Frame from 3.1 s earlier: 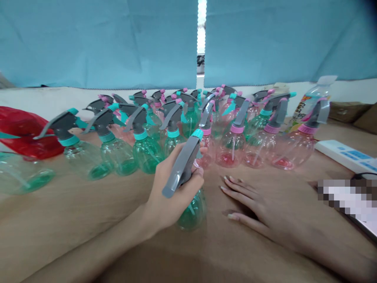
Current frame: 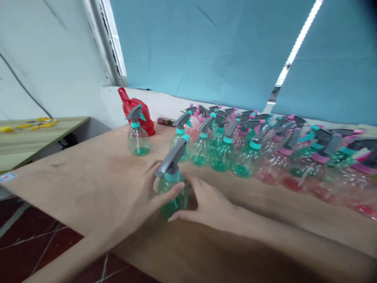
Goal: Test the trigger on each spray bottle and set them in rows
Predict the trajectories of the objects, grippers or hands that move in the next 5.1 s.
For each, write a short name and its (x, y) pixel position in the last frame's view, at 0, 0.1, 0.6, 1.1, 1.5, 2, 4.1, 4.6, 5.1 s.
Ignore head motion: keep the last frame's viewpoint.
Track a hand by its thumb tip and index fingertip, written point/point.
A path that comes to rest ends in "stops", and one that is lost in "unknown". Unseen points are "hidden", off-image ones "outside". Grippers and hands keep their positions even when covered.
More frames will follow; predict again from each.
green spray bottle with grey and teal trigger: (173, 187) (157, 179) (151, 149) (157, 143) (159, 141) (158, 134) stops
green spray bottle with grey and teal trigger: (179, 140) (179, 140) (179, 140) (179, 143) (179, 144) (173, 161) hidden (275, 192) (276, 193)
left hand: (180, 182)/(174, 171) (164, 173)/(157, 165) (156, 143)/(153, 136) (161, 138)/(158, 129) (161, 136)/(155, 125) (172, 157)/(168, 146) unknown
right hand: (172, 221)/(177, 177) (163, 204)/(171, 169) (171, 148)/(183, 134) (173, 143)/(185, 128) (171, 144)/(182, 129) (168, 166)/(176, 149) (283, 223)/(269, 196) (283, 222)/(269, 197) unknown

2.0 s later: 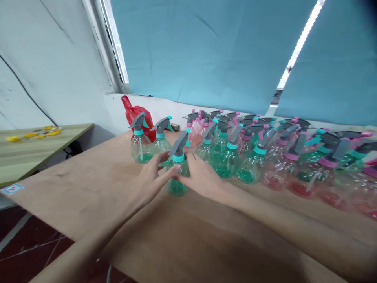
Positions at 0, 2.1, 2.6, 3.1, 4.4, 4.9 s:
green spray bottle with grey and teal trigger: (178, 169) hidden (286, 202) (287, 202) (291, 204) (288, 203)
right hand: (173, 174)/(180, 157) (294, 232)/(278, 202) (294, 231)/(278, 204) unknown

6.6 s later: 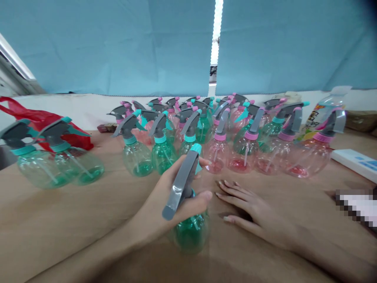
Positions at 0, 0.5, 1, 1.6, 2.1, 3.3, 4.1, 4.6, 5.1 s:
left hand: (209, 192)/(207, 167) (201, 194)/(211, 173) (198, 194)/(205, 186) (202, 189)/(207, 164) (199, 194)/(202, 181) (201, 188)/(206, 167) (199, 187)/(206, 168) (195, 189)/(198, 184) unknown

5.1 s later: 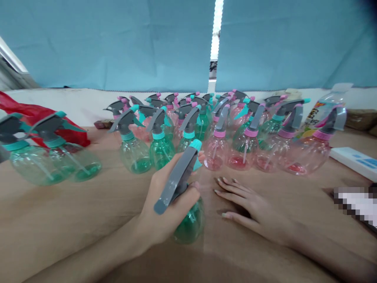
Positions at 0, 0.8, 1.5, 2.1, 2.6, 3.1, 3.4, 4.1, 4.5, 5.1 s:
green spray bottle with grey and teal trigger: (186, 204) (186, 202) (186, 204) (193, 200) (194, 205) (173, 210) (106, 205) (99, 163) (103, 156) (102, 152)
green spray bottle with grey and teal trigger: (133, 146) (133, 146) (133, 146) (133, 146) (133, 146) (133, 146) (133, 146) (133, 146) (140, 150) (139, 159)

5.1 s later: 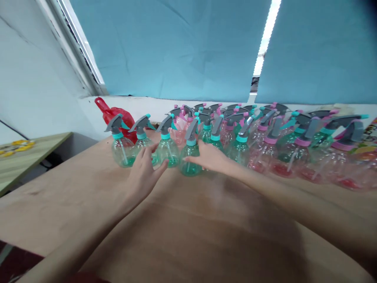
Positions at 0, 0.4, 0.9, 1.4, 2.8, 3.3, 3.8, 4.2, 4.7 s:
green spray bottle with grey and teal trigger: (191, 153) (208, 183) (256, 204) (268, 191) (272, 185) (268, 183) stops
left hand: (168, 159)/(160, 145) (223, 174)/(212, 150) (268, 179)/(265, 162) (277, 172)/(280, 161) (276, 171)/(280, 168) (274, 169)/(276, 161) (278, 168)/(276, 152) (277, 169)/(279, 152) (275, 169)/(278, 152)
right hand: (185, 159)/(195, 140) (206, 195)/(210, 177) (253, 228)/(246, 188) (284, 216)/(267, 184) stops

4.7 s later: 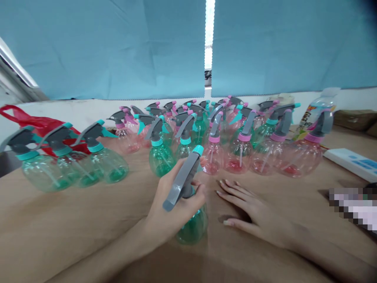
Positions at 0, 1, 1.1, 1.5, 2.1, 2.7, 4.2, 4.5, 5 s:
left hand: (200, 184)/(205, 163) (195, 190)/(199, 176) (195, 190)/(197, 180) (196, 191)/(199, 178) (197, 187)/(203, 169) (197, 188)/(202, 170) (200, 184)/(204, 165) (198, 184)/(203, 166) (198, 186)/(203, 169)

